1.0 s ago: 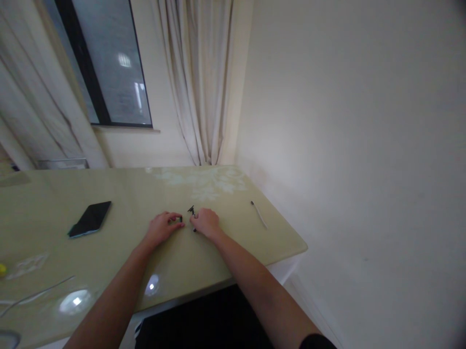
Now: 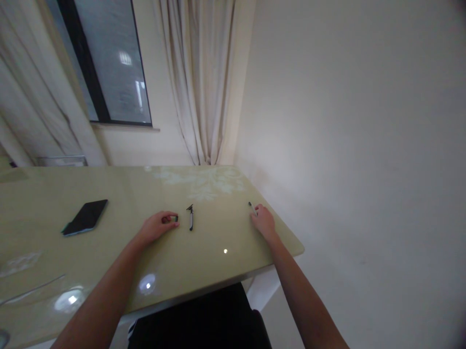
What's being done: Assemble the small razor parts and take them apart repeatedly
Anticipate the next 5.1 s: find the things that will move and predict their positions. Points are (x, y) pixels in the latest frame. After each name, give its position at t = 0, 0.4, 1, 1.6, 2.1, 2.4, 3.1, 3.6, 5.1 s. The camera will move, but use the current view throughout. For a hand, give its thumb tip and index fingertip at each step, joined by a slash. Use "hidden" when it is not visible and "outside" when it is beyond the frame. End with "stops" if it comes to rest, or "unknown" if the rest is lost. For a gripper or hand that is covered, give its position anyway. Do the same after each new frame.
white toothbrush with dark bristles: (255, 211) (224, 211) (207, 213) (205, 213) (204, 212) stops
left hand: (178, 223)/(177, 216) (177, 219)/(175, 218) (173, 214)/(169, 217) (179, 221)/(176, 214) (172, 220)/(169, 216) (173, 217)/(172, 213) (190, 229)/(192, 229) (188, 229)/(191, 227) (179, 217)/(179, 217)
right hand: (254, 213)/(256, 209) (227, 215)/(226, 211) (209, 218)/(208, 214) (206, 218)/(205, 213) (195, 217)/(199, 214) (198, 219)/(200, 217) (197, 222)/(198, 220) stops

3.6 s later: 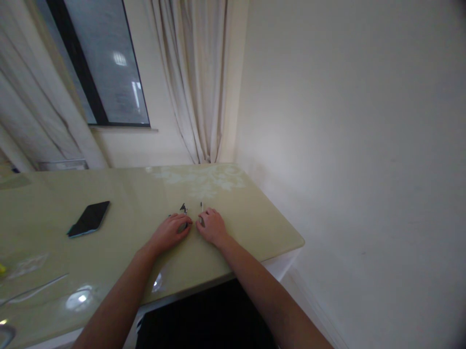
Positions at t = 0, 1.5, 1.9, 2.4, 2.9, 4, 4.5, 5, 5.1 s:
black and silver razor handle: (186, 215) (186, 217) (186, 217) (186, 217) (185, 215) (202, 214) (217, 213) (220, 221) (221, 222)
dark green razor cartridge: (183, 207) (183, 207) (183, 207) (183, 207) (182, 207) (208, 198) (207, 206) (209, 220) (209, 221)
left hand: (190, 227)/(193, 225) (180, 216)/(181, 216) (170, 217)/(168, 215) (172, 218)/(168, 216) (187, 216)/(180, 225) (199, 224)/(192, 231) (193, 217)/(198, 213) (211, 227)/(217, 214) (211, 227)/(217, 213)
right hand: (196, 222)/(199, 218) (196, 222)/(198, 215) (198, 219)/(204, 220) (201, 222)/(205, 221) (199, 221)/(205, 221) (202, 209)/(197, 215) (213, 214)/(210, 210) (215, 224)/(220, 228) (216, 223)/(222, 228)

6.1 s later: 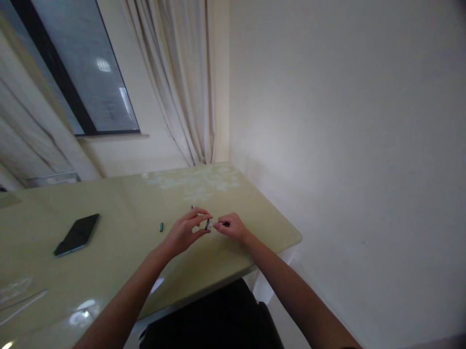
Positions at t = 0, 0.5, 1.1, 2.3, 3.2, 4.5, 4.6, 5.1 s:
black and silver razor handle: (220, 224) (220, 224) (219, 222) (239, 204) (237, 206) (234, 204) (234, 205) (227, 214)
dark green razor cartridge: (162, 227) (162, 227) (162, 227) (162, 227) (162, 227) (168, 230) (167, 231) (188, 222)
dark green razor cartridge: (208, 224) (207, 225) (207, 222) (230, 211) stops
white toothbrush with dark bristles: (195, 221) (195, 221) (195, 221) (195, 221) (183, 213) (185, 220) stops
left hand: (207, 229)/(213, 219) (208, 232)/(211, 219) (209, 228)/(211, 215) (230, 218)/(229, 209) (186, 223)/(193, 219) (169, 236)/(169, 228) (169, 236)/(168, 229) (192, 228)/(188, 221)
right hand: (213, 225)/(226, 230) (213, 225)/(226, 230) (214, 221)/(226, 228) (241, 194)/(237, 210) (239, 196)/(236, 212) (236, 198)/(231, 213) (235, 198)/(231, 213) (214, 213)/(221, 220)

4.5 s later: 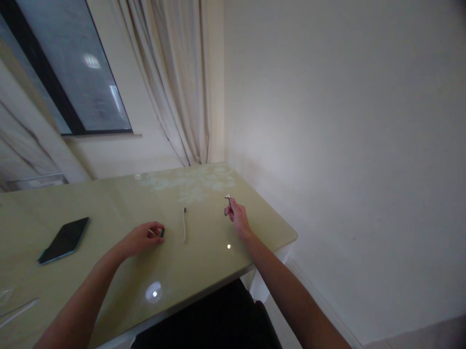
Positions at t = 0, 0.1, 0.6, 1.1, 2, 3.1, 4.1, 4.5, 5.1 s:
black and silver razor handle: (230, 205) (230, 205) (222, 214) (211, 212) (210, 214) (210, 216) (205, 235) (209, 221) (210, 218)
dark green razor cartridge: (162, 233) (162, 233) (184, 224) (192, 223) (194, 225) (194, 224) (191, 231) (195, 223) (194, 222)
left hand: (164, 239)/(163, 231) (164, 238)/(163, 232) (187, 230)/(183, 222) (196, 229)/(192, 219) (197, 231)/(193, 221) (193, 225)/(190, 216) (192, 222)/(193, 235) (198, 228)/(196, 219) (199, 230)/(196, 216)
right hand: (232, 198)/(227, 213) (231, 199)/(227, 214) (210, 214)/(217, 221) (199, 213)/(197, 223) (196, 222)/(194, 228) (195, 222)/(194, 227) (194, 228)/(193, 227) (200, 218)/(198, 224) (196, 220)/(196, 226)

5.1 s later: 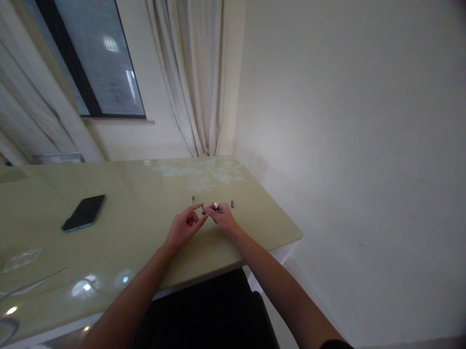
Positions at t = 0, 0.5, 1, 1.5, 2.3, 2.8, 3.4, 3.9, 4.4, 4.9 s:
black and silver razor handle: (218, 208) (217, 209) (209, 207) stops
dark green razor cartridge: (203, 209) (203, 210) (196, 202) (197, 205) stops
left hand: (206, 218)/(204, 205) (206, 216)/(203, 204) (198, 209)/(197, 198) (199, 211)/(199, 199) stops

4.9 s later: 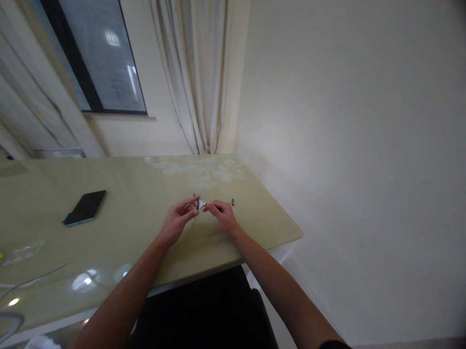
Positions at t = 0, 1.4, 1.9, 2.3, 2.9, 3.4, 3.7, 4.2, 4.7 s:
dark green razor cartridge: (198, 204) (198, 204) (198, 204) (199, 206) (193, 201) (196, 193) (198, 200) stops
left hand: (199, 211)/(198, 197) (200, 212)/(199, 198) (199, 212)/(199, 197) (200, 213)/(200, 199) (195, 209)/(195, 195) (197, 199)/(199, 187) (198, 206)/(200, 193) stops
right hand: (207, 205)/(203, 212) (207, 206)/(203, 212) (206, 206)/(203, 212) (207, 206)/(203, 213) (206, 206)/(202, 212) (207, 197)/(201, 200) (207, 203)/(202, 207) stops

